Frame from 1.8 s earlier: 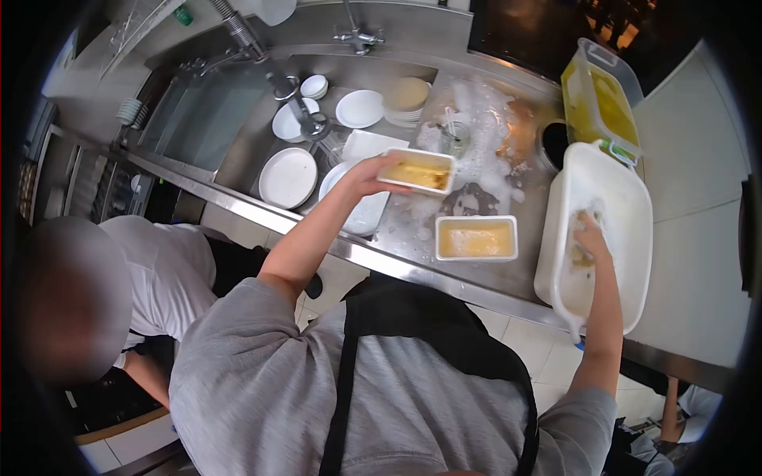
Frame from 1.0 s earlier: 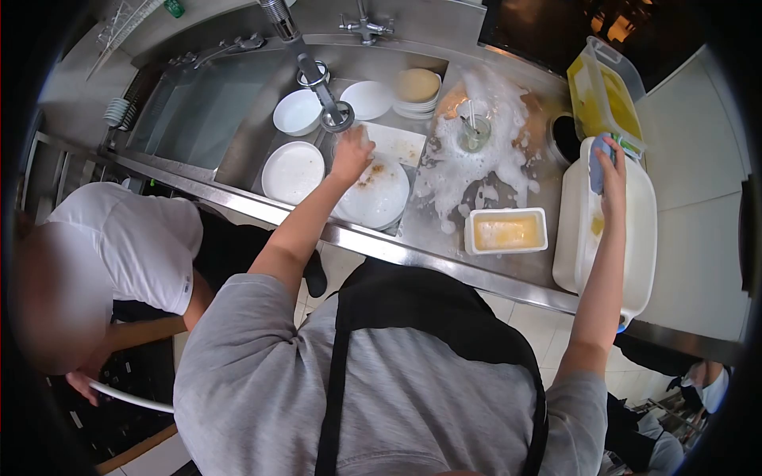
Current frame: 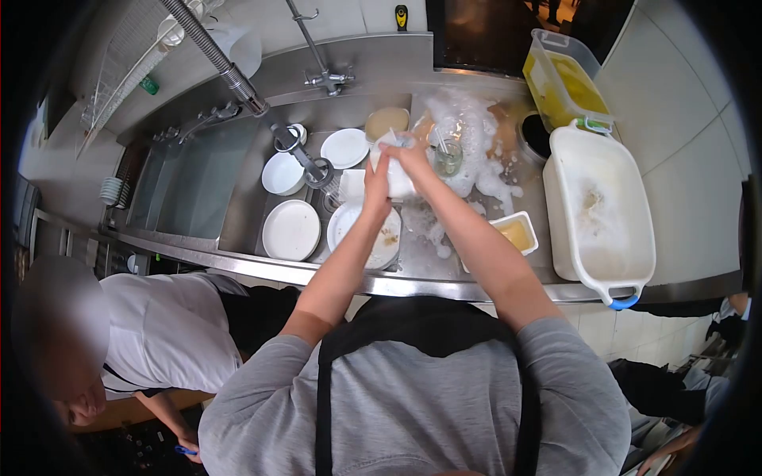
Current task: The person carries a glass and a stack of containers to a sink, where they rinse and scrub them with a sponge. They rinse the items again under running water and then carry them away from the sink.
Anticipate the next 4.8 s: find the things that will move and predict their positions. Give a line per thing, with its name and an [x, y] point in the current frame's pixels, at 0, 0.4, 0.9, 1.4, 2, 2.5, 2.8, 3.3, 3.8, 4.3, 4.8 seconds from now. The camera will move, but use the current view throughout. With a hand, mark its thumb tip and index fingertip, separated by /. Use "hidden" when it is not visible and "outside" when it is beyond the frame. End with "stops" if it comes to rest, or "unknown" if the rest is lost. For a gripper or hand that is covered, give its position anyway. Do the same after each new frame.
white rectangular container: [396, 170] [394, 165] [396, 159] [398, 159] [420, 143] [475, 197] [474, 217] stops
blue-green sponge: [401, 143] [409, 138] [418, 133] [428, 127] [531, 151] [596, 175] [593, 226] [569, 156] [518, 129] [499, 134] [532, 132]
white plastic spoon: [442, 141] [442, 141] [442, 141] [442, 141] [442, 141] [442, 141] [451, 129] [469, 106] [489, 126] [483, 140] [483, 171]
left hand: [382, 149]/[381, 143] [384, 138]/[398, 146] [385, 137]/[399, 144] [370, 151]/[388, 145] [407, 158]/[416, 159] [469, 206]/[460, 203] [470, 151]/[465, 147] [440, 110]/[438, 109] [472, 142]/[469, 145] [474, 152]/[473, 161] [467, 177]/[460, 180]
right hand: [382, 140]/[395, 133] [381, 215]/[376, 181] [389, 192]/[385, 179] [413, 130]/[420, 126] [442, 109]/[432, 106] [599, 151]/[595, 149] [582, 216]/[589, 203] [578, 133]/[573, 128] [536, 106]/[525, 101] [494, 122]/[494, 112] [538, 144]/[533, 123]

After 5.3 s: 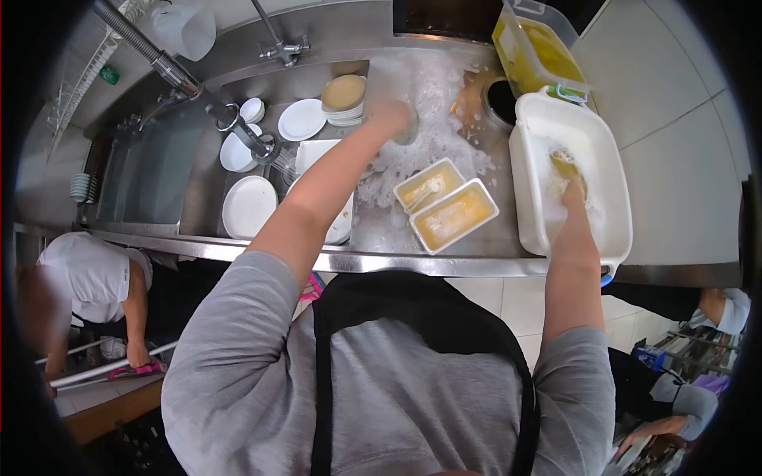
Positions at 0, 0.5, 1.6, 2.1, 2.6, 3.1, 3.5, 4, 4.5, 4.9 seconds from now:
blue-green sponge: [569, 178] [435, 106] [447, 94] [401, 110] [421, 95] [539, 110] [568, 196] [586, 153] [386, 94] [313, 125]
clear drinking glass: [405, 126] [405, 126] [405, 126] [405, 126] [405, 126] [405, 126] [407, 123] [293, 160] [319, 156] [346, 159]
bunch of metal spoons: hidden [427, 73] [405, 111] [400, 114] [397, 106] [420, 189] [423, 196] stops
left hand: [401, 116]/[397, 111] [410, 99]/[416, 102] [402, 118]/[406, 127] [401, 121]/[401, 121] [391, 125]/[396, 127] [406, 183]/[403, 188] [415, 133]/[401, 110] [309, 152]/[288, 148] [294, 143]/[317, 136] [321, 126]/[347, 125]
right hand: [563, 186]/[568, 169] [439, 91]/[452, 79] [446, 84]/[454, 73] [417, 115]/[408, 99] [434, 101]/[427, 82] [533, 106]/[541, 95] [553, 188]/[569, 177] [575, 145]/[587, 139] [405, 95]/[403, 78] [322, 129]/[321, 113]

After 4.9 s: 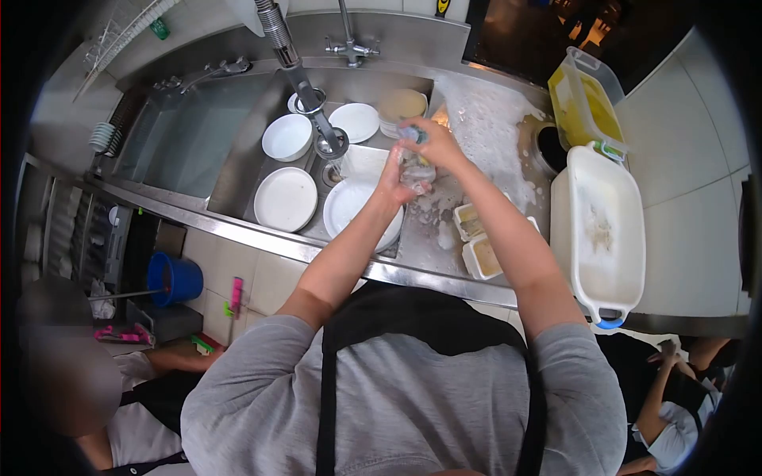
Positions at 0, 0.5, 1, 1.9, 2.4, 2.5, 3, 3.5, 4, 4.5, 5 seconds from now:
blue-green sponge: [412, 136] [423, 145] [430, 159] [437, 147] [456, 155] [460, 157] [612, 202] [602, 236] stops
clear drinking glass: [417, 174] [416, 164] [420, 159] [431, 142] [452, 159] [455, 162] [366, 188] [333, 174] [337, 170] [338, 170] [346, 162]
left hand: [399, 135]/[422, 141] [406, 139]/[421, 137] [409, 128]/[414, 134] [430, 112]/[435, 117] [452, 137]/[461, 138] [459, 146]/[471, 150] [368, 171]/[372, 173] [332, 154]/[333, 158] [347, 166]/[352, 160] [347, 182]/[337, 155] [353, 172]/[351, 154]
right hand: [403, 140]/[404, 123] [415, 122]/[429, 121] [424, 172]/[430, 147] [434, 157]/[440, 145] [466, 119]/[475, 127] [465, 117]/[476, 125] [608, 184]/[622, 188] [383, 149]/[374, 143] [330, 164]/[337, 151] [340, 152]/[341, 151] [413, 207]/[414, 191]

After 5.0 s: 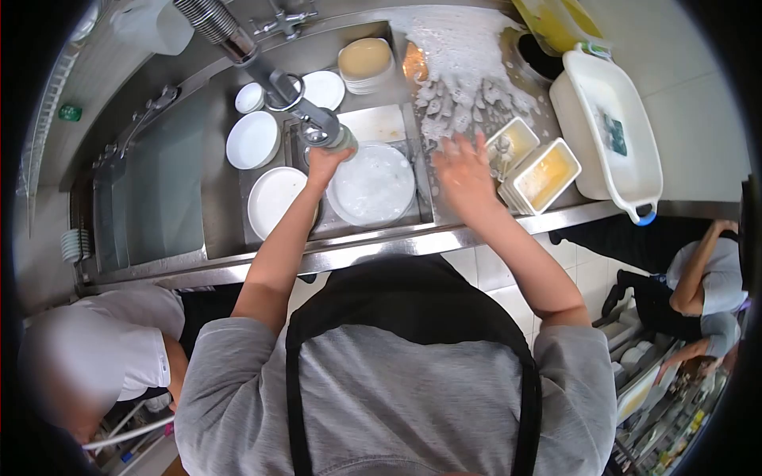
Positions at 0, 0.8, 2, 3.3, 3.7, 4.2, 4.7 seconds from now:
stack of white containers: [543, 177] [554, 116] [546, 115] stops
clear drinking glass: [338, 142] [327, 140] [340, 157] [373, 143] [339, 152] [338, 154] [270, 147]
left hand: [350, 149]/[339, 130] [348, 148]/[328, 129] [343, 141]/[342, 136] [350, 139]/[348, 136] [312, 146]/[318, 150] [322, 133]/[332, 135] [277, 137]/[258, 123]
right hand: [447, 167]/[439, 149] [517, 118]/[514, 107] [329, 157]/[329, 133] [383, 156]/[383, 146] [344, 155]/[346, 143] [360, 134]/[360, 129] [310, 123]/[304, 127]

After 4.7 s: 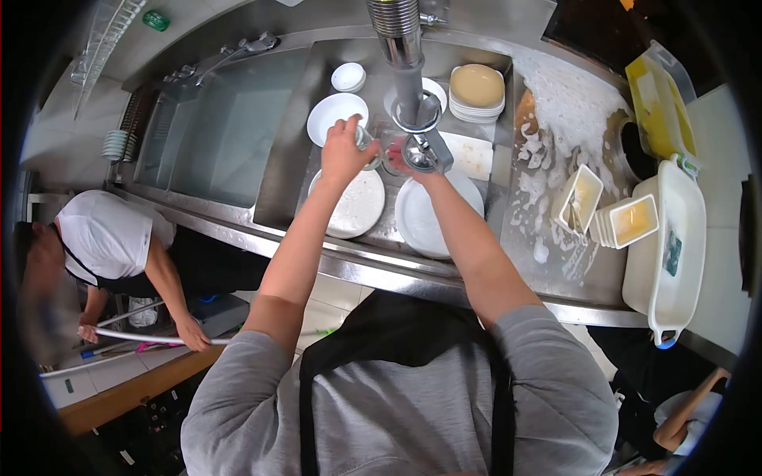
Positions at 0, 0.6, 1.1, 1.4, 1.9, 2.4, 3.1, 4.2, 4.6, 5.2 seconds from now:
clear drinking glass: [364, 145] [426, 171] [421, 178] [418, 177] [414, 177] [413, 180] [421, 165] [419, 169] [422, 168] [527, 219]
left hand: [375, 139]/[360, 116] [433, 151]/[438, 155] [413, 150]/[434, 157] [412, 150]/[433, 159] [405, 149]/[399, 140] [407, 158]/[397, 149] [409, 149]/[431, 154] [414, 151]/[434, 158] [413, 149]/[436, 156] [555, 217]/[546, 188]
right hand: [409, 134]/[401, 135] [443, 166]/[440, 152] [416, 178]/[431, 143] [414, 180]/[430, 144] [435, 173]/[432, 172] [415, 166]/[420, 145] [417, 181]/[428, 148] [493, 191]/[489, 180] [505, 205]/[501, 194] [515, 218]/[511, 213]

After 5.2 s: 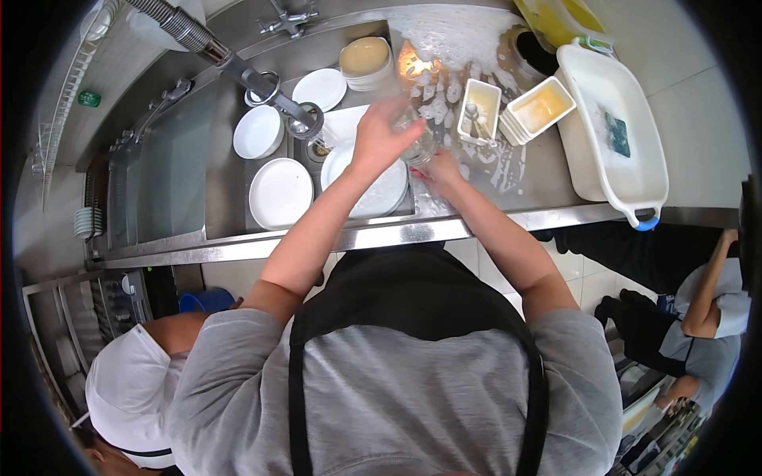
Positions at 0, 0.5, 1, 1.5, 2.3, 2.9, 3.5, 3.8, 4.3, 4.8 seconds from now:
clear drinking glass: [416, 140] [449, 154] [492, 195] stops
white plastic spoon: hidden hidden hidden [380, 139] [320, 158] hidden hidden hidden [333, 153] [453, 127]
bunch of metal spoons: [475, 120] [475, 120] [421, 134] [368, 151] [316, 164] [327, 150] [324, 151] [326, 163] [327, 154] [438, 119]
left hand: [422, 120]/[406, 101] [442, 124]/[443, 123] [488, 123]/[481, 109] [376, 143]/[383, 136] [321, 155]/[326, 151] [327, 140]/[329, 142] [323, 157]/[323, 154] [329, 148]/[332, 145] [329, 140]/[333, 135] [451, 134]/[458, 131]
right hand: [415, 148]/[411, 146] [460, 151]/[455, 134] [503, 191]/[509, 189] [419, 120]/[419, 111] [317, 136]/[318, 122] [328, 135]/[326, 119] [322, 133]/[323, 125] [331, 132]/[334, 121] [334, 118]/[339, 116] [467, 81]/[465, 69]

